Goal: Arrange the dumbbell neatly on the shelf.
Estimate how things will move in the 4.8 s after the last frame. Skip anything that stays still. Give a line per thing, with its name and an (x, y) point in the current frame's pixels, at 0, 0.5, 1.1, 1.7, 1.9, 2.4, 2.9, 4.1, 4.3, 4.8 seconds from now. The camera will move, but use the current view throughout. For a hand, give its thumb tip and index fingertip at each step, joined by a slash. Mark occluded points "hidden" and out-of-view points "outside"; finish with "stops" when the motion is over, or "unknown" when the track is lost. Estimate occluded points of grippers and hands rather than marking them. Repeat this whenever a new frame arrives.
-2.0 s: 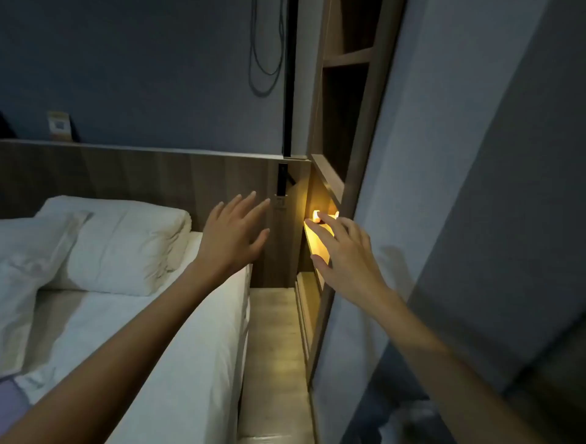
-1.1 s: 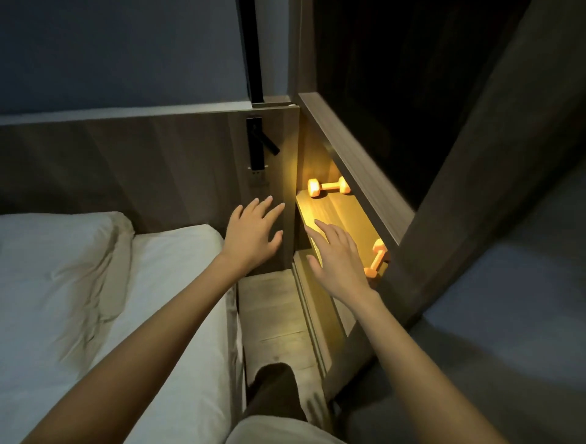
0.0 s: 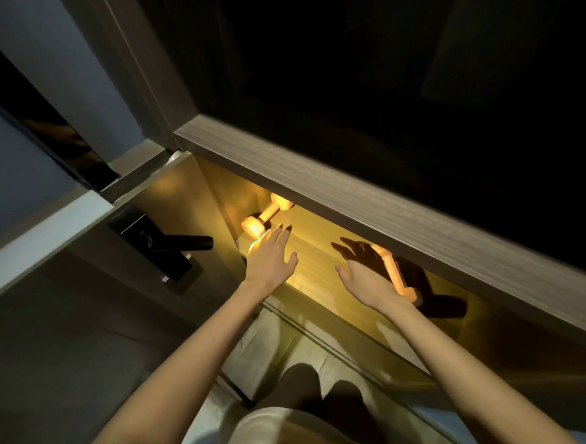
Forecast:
pink dumbbell: (268, 213) (268, 213) (268, 213) (269, 212) (272, 206) (279, 196) (283, 208) (298, 199) (301, 195) (303, 193)
left hand: (297, 249)/(287, 226) (273, 269)/(272, 246) (253, 254)/(249, 233) (254, 249)/(253, 230) (259, 238)/(256, 219) (266, 229)/(267, 204) (261, 229)/(260, 207) (287, 216)/(283, 195) (290, 212)/(286, 185) (297, 211)/(290, 184)
right hand: (337, 264)/(334, 243) (299, 270)/(300, 251) (275, 271)/(278, 255) (260, 237)/(264, 221) (265, 229)/(271, 213) (275, 216)/(281, 203) (279, 232)/(276, 215) (319, 216)/(311, 196) (322, 211)/(315, 191) (324, 215)/(317, 188)

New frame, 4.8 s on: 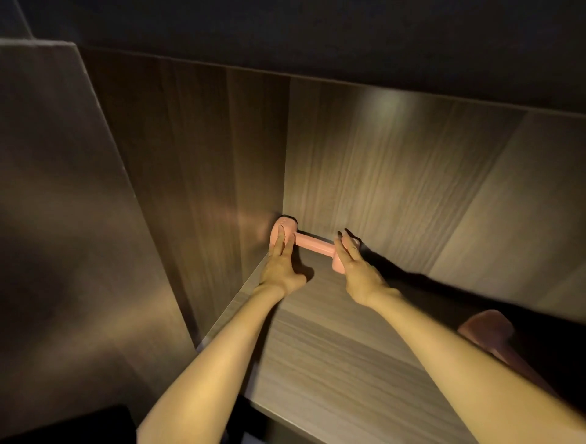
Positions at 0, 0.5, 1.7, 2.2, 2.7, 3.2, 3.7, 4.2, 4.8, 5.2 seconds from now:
pink dumbbell: (520, 364) (520, 364) (484, 363) (341, 313) (303, 276) (303, 267) (307, 271) stops
left hand: (306, 275)/(290, 232) (349, 278)/(340, 230) (458, 344)/(459, 308) (305, 310)/(306, 278) (260, 271)/(261, 243) (261, 266)/(262, 235) (304, 294)/(303, 251) outside/(506, 409) outside unknown
right hand: (356, 278)/(338, 234) (411, 301)/(403, 259) (520, 437)/(539, 378) (378, 356)/(390, 304) (333, 308)/(340, 268) (333, 300)/(339, 260) (369, 326)/(375, 275) outside outside unknown

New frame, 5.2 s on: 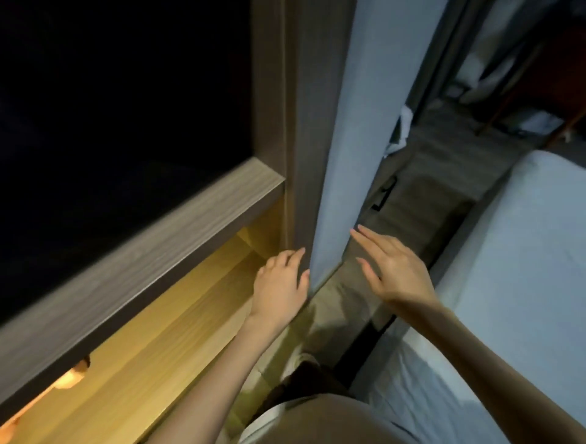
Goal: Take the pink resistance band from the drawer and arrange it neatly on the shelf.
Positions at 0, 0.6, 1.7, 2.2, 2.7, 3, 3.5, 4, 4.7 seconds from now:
wooden drawer: (383, 190) (383, 190) (383, 190) (383, 190) (383, 190) (383, 190) (378, 188) (398, 190) (393, 201)
left hand: (307, 267)/(302, 243) (436, 191)/(436, 167) (448, 90)/(440, 75) (422, 115)/(406, 103) (413, 177)/(400, 168) (409, 192)/(397, 182) (403, 192)/(391, 179) (409, 194)/(400, 188) (407, 194)/(394, 190)
right hand: (360, 258)/(354, 227) (475, 204)/(481, 174) (466, 92)/(461, 74) (439, 112)/(423, 103) (418, 174)/(405, 170) (407, 195)/(392, 184) (405, 198)/(389, 185) (427, 185)/(417, 179) (419, 185)/(410, 183)

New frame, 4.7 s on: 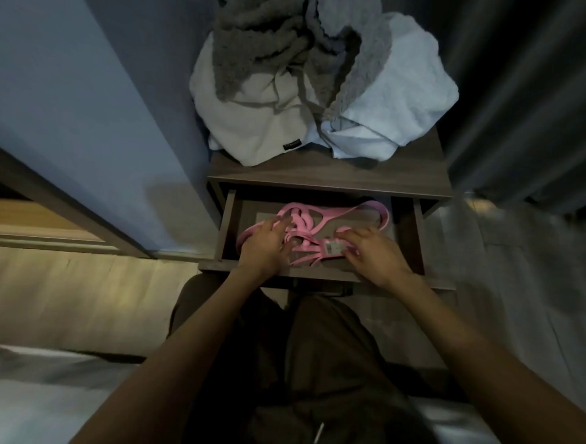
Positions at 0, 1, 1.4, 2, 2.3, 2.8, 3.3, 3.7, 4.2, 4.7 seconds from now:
folded pink resistance band with label: (328, 247) (325, 215) (330, 199) hidden hidden hidden hidden hidden hidden hidden
pink resistance band with loop handles: (353, 210) (353, 210) (347, 208) (343, 225) (446, 236) (367, 95) outside outside outside hidden
pink resistance band with loop handles: (249, 234) (249, 234) (254, 214) (153, 214) outside outside hidden hidden hidden hidden
left hand: (295, 237)/(290, 213) (302, 258)/(300, 216) (300, 251)/(305, 219) (290, 211)/(295, 159) (273, 128)/(263, 36) outside outside outside outside unknown
right hand: (344, 250)/(335, 233) (341, 265)/(334, 234) (347, 253)/(344, 222) (362, 213)/(369, 166) (379, 109)/(392, 40) outside outside unknown

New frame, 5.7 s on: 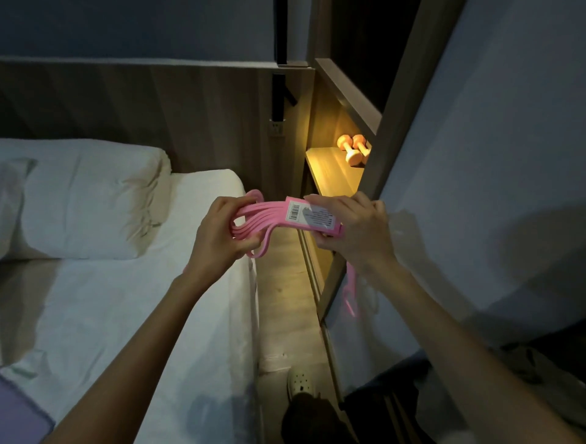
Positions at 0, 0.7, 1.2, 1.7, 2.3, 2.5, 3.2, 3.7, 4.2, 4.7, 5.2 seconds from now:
folded pink resistance band with label: (298, 214) (309, 128) (322, 118) (331, 137) (346, 152) (347, 163) (345, 159) (356, 184) (354, 191) (348, 189) (354, 190)
pink resistance band with loop handles: (351, 284) (319, 177) (336, 123) (327, 164) (327, 179) (326, 188) (321, 186) (334, 212) (334, 216) (342, 219) (366, 198)
pink resistance band with loop handles: hidden (237, 155) (276, 123) (295, 130) (321, 140) (322, 149) (320, 151) (334, 167) stops
left hand: (266, 235)/(255, 199) (289, 136)/(287, 114) (308, 120)/(315, 107) (321, 134)/(329, 124) (334, 152)/(336, 150) (336, 163)/(347, 155) (336, 161)/(347, 149) (346, 181)/(360, 173) (348, 183)/(363, 171) (334, 191)/(349, 186) (342, 189)/(355, 187)
right hand: (310, 232)/(313, 195) (316, 143)/(319, 116) (327, 128)/(329, 111) (331, 166)/(336, 134) (342, 173)/(348, 158) (341, 180)/(347, 165) (343, 176)/(349, 159) (355, 191)/(366, 181) (353, 201)/(366, 194) (344, 208)/(345, 215) (364, 191)/(370, 194)

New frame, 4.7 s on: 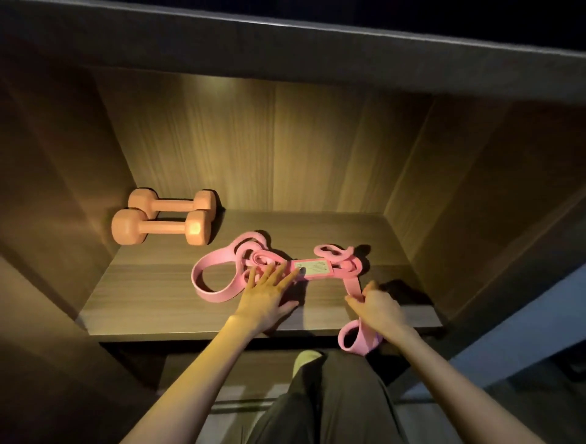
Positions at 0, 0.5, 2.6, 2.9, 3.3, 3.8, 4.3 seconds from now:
folded pink resistance band with label: (309, 268) (312, 259) hidden (394, 206) (356, 222) (240, 261) (203, 295)
pink resistance band with loop handles: (359, 307) (395, 241) (357, 306) stops
pink resistance band with loop handles: (218, 273) (218, 273) hidden (342, 253) (329, 263) stops
left hand: (296, 298)/(298, 263) (287, 281)/(298, 255) unknown
right hand: (347, 293)/(363, 297) (384, 236)/(385, 230) unknown

